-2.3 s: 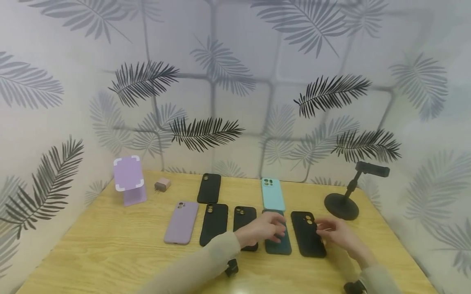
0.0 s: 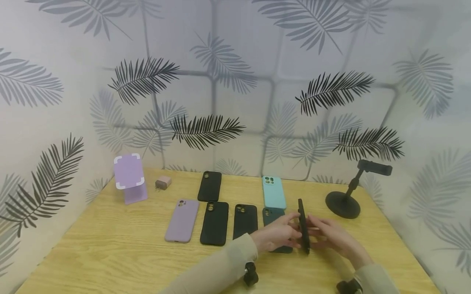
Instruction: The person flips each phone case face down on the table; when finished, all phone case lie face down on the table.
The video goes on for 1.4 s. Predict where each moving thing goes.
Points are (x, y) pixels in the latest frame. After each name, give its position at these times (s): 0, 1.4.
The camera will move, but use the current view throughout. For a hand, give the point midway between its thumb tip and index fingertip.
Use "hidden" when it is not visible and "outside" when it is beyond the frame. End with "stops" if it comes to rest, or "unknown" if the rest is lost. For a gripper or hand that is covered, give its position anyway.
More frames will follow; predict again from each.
right hand: (301, 213) (313, 222)

